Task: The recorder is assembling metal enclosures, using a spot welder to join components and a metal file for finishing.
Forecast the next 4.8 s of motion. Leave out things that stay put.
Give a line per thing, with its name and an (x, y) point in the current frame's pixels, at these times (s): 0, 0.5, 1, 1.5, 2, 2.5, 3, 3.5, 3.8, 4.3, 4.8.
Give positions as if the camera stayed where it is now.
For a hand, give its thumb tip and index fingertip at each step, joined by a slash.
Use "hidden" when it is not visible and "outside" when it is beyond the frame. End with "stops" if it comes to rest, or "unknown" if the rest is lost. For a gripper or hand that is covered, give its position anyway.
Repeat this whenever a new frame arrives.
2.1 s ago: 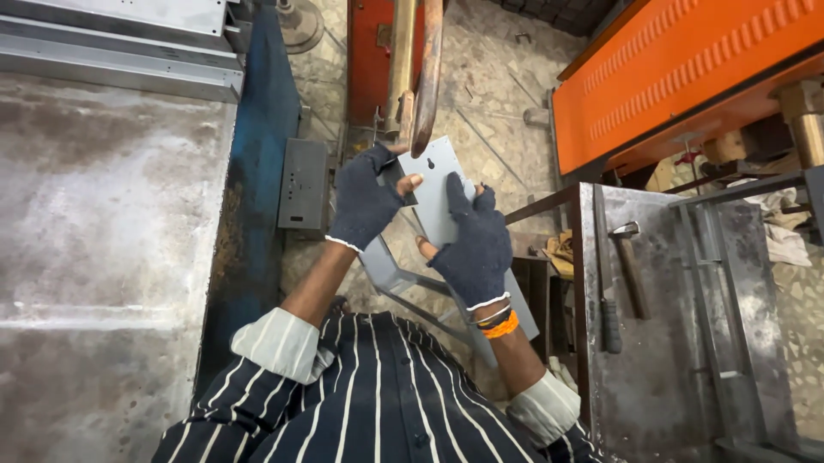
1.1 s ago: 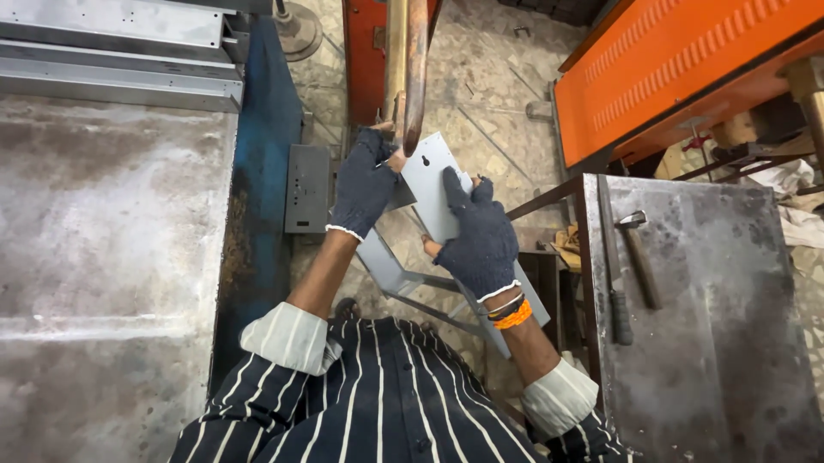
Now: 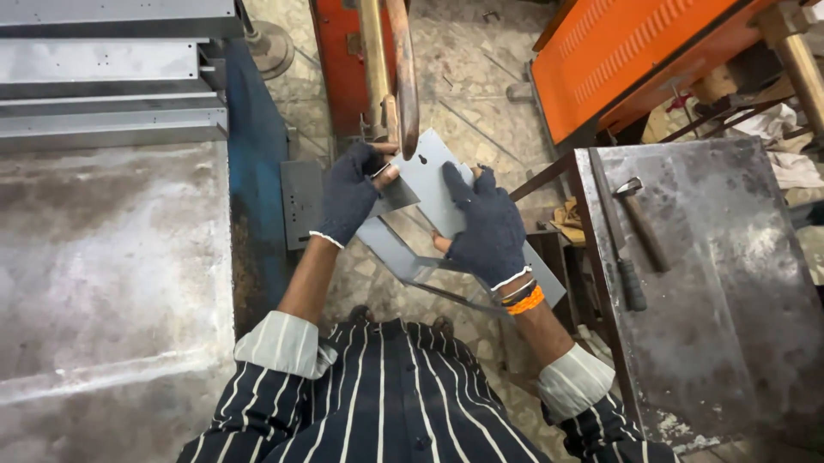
grey sheet-metal enclosure frame: (457, 238) (449, 241) (464, 233) (463, 225) (463, 219) (461, 221) (461, 222) (467, 233) stops
small flat metal strip: (398, 193) (397, 190) (396, 187) (390, 178) stops
left hand: (398, 169)/(394, 151) (396, 167)/(391, 148) (414, 208)/(393, 151) (404, 178)/(384, 151) (381, 167)/(369, 149) (402, 185)/(373, 157) (413, 197)/(380, 150) (406, 183)/(380, 153) (403, 188)/(381, 154) (411, 191)/(380, 158) (402, 182)/(375, 154)
right hand: (436, 236)/(448, 164) (429, 234)/(455, 165) (437, 231)/(456, 160) (431, 221)/(450, 152) (422, 212)/(448, 147) (429, 223)/(449, 150) (432, 229)/(451, 155) (430, 235)/(445, 150) (432, 234)/(450, 151) (434, 228)/(443, 151) (432, 230)/(440, 151)

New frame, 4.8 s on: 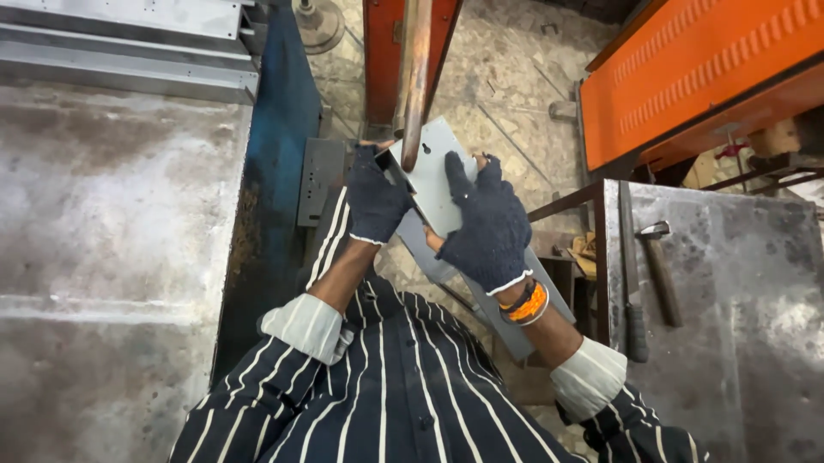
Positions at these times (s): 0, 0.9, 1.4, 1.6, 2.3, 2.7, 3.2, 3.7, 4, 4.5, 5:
grey sheet-metal enclosure frame: (466, 242) (470, 233) (467, 236) (468, 236) (467, 243) (471, 229) (476, 239) (480, 240) (491, 225) (497, 223) (484, 236)
small flat metal strip: (397, 174) (398, 162) (395, 165) (396, 166) (395, 171) (399, 162) (402, 176) (406, 176) (413, 174) (411, 187) (407, 172)
left hand: (413, 182)/(390, 148) (412, 163)/(393, 138) (407, 167)/(387, 141) (409, 171)/(389, 142) (401, 166)/(387, 143) (430, 177)/(392, 140) (429, 194)/(395, 148) (434, 191)/(399, 145) (438, 194)/(404, 151) (438, 197)/(396, 159) (426, 194)/(397, 146)
right hand: (430, 236)/(452, 157) (432, 222)/(449, 146) (426, 225)/(445, 151) (426, 227)/(443, 154) (429, 226)/(443, 153) (433, 221)/(445, 148) (440, 234)/(447, 158) (445, 230)/(453, 160) (455, 222)/(455, 152) (460, 224)/(449, 156) (447, 229)/(451, 161)

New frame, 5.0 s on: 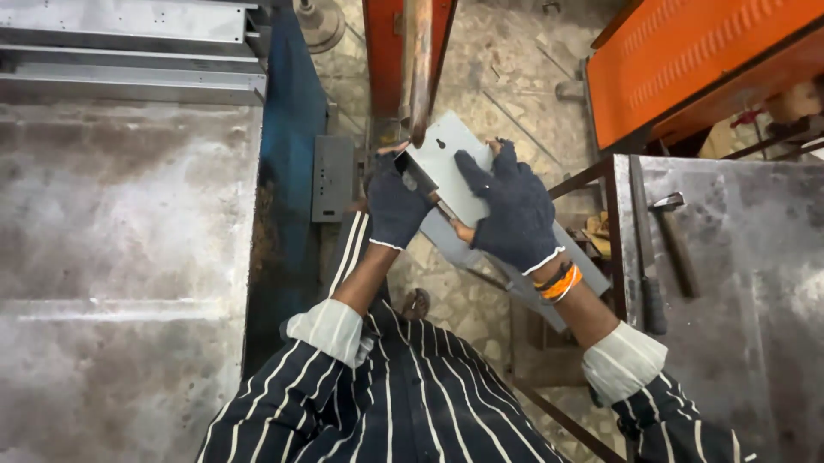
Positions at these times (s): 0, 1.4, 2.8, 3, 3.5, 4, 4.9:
grey sheet-metal enclosure frame: (496, 231) (478, 287) (485, 319) (497, 316) (432, 296) (352, 288) (397, 275)
small flat metal strip: (416, 172) (403, 195) (374, 212) (403, 223) (442, 235) (477, 255) (486, 223)
left hand: (436, 193)/(404, 148) (420, 210)/(413, 169) (359, 225)/(362, 236) (388, 232)/(384, 247) (425, 247)/(415, 253) (450, 269)/(450, 261) (456, 249)/(458, 233)
right hand: (458, 227)/(457, 160) (439, 253)/(500, 178) (561, 387)/(629, 296) (591, 385)/(659, 300) (621, 336)/(671, 261) (421, 305)/(430, 294) (428, 282)/(439, 272)

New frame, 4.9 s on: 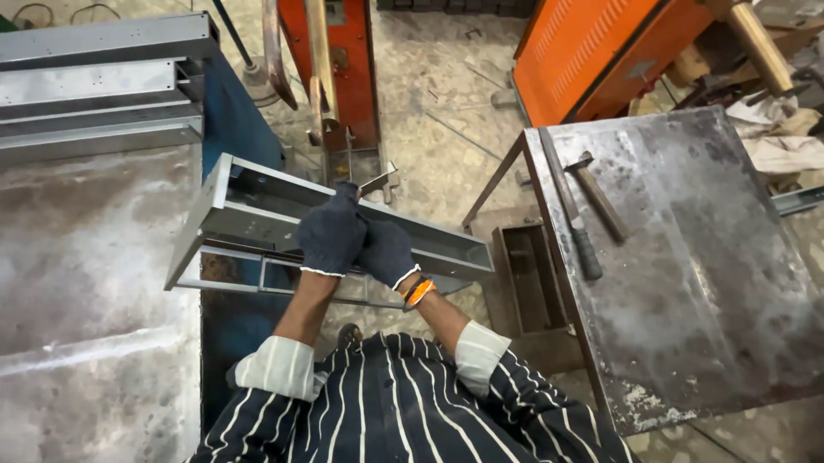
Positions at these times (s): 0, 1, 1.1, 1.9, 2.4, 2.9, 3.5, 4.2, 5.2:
grey sheet-metal enclosure frame: (309, 244) (335, 274) (338, 279) (289, 283) (264, 243) (271, 207) (265, 196) (259, 183) (268, 182)
small flat metal strip: (376, 181) (279, 189) (276, 197) (273, 191) (237, 150) (249, 106) (244, 105) (263, 162) (322, 126)
left hand: (354, 208)/(353, 194) (261, 193)/(261, 197) (256, 205)/(253, 212) (260, 199)/(268, 217) (220, 158)/(236, 174) (235, 113)/(244, 128) (230, 113)/(241, 127) (265, 173)/(254, 166) (273, 129)/(266, 113)
right hand: (345, 251)/(356, 243) (373, 249)/(394, 248) (375, 249)/(394, 249) (368, 234)/(355, 215) (311, 192)/(326, 153) (301, 162)/(320, 98) (300, 161)/(316, 103) (273, 169)/(278, 148) (332, 106)/(326, 94)

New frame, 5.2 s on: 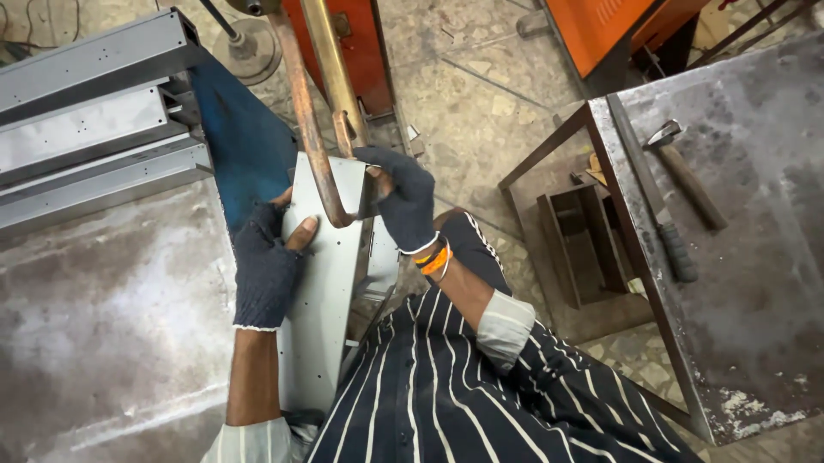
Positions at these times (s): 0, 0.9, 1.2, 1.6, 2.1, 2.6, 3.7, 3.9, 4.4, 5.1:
grey sheet-metal enclosure frame: (324, 283) (323, 292) (323, 291) (322, 298) (323, 301) (327, 303) (328, 308) (328, 309) (327, 310) (319, 286)
small flat metal strip: (369, 195) (370, 202) (370, 206) (365, 216) (366, 216) (369, 215) (368, 221) (369, 223) (370, 227) (366, 207)
left hand: (315, 219)/(299, 192) (315, 222)/(302, 198) (313, 220)/(299, 195) (307, 234)/(291, 208) (311, 237)/(293, 212) (316, 239)/(297, 215) (315, 245)/(298, 220) (316, 245)/(299, 220) (315, 250)/(298, 224) (309, 218)/(279, 197)
right hand: (376, 168)/(366, 153) (344, 229)/(357, 161) (343, 222)/(358, 168) (339, 237)/(354, 176) (342, 241)/(355, 180) (369, 205)/(356, 180) (371, 233)/(360, 187) (350, 256)/(357, 187) (345, 254)/(362, 189) (350, 217)/(355, 167)

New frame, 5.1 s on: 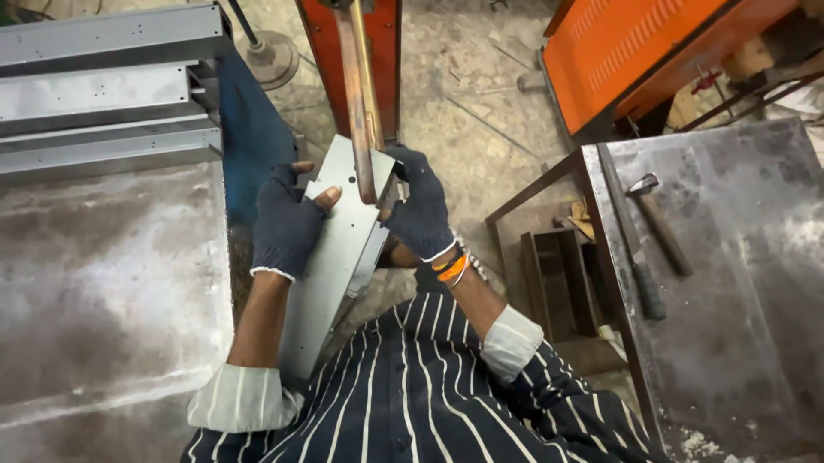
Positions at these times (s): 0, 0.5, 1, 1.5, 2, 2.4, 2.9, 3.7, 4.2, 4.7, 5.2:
grey sheet-metal enclosure frame: (332, 257) (287, 244) (288, 241) (319, 280) (377, 347) (473, 374) (469, 321) (769, 331) outside outside outside
small flat metal strip: (390, 190) (379, 205) (376, 211) (402, 228) (516, 254) (541, 313) (577, 274) (567, 218) (571, 217) (578, 214) (602, 202)
left hand: (335, 191)/(310, 168) (331, 179)/(302, 150) (327, 182)/(299, 159) (338, 190)/(323, 185) (418, 265)/(413, 256) (529, 314)/(516, 311) (565, 282)/(546, 294) (559, 230)/(563, 230) (568, 227)/(568, 228) (574, 222)/(573, 225) (598, 210)/(597, 215)
right hand: (373, 198)/(388, 151) (361, 224)/(391, 173) (380, 231)/(393, 181) (422, 221)/(419, 205) (532, 260)/(532, 254) (574, 319)/(574, 308) (550, 374)/(557, 349) (744, 295)/(786, 291) outside outside outside

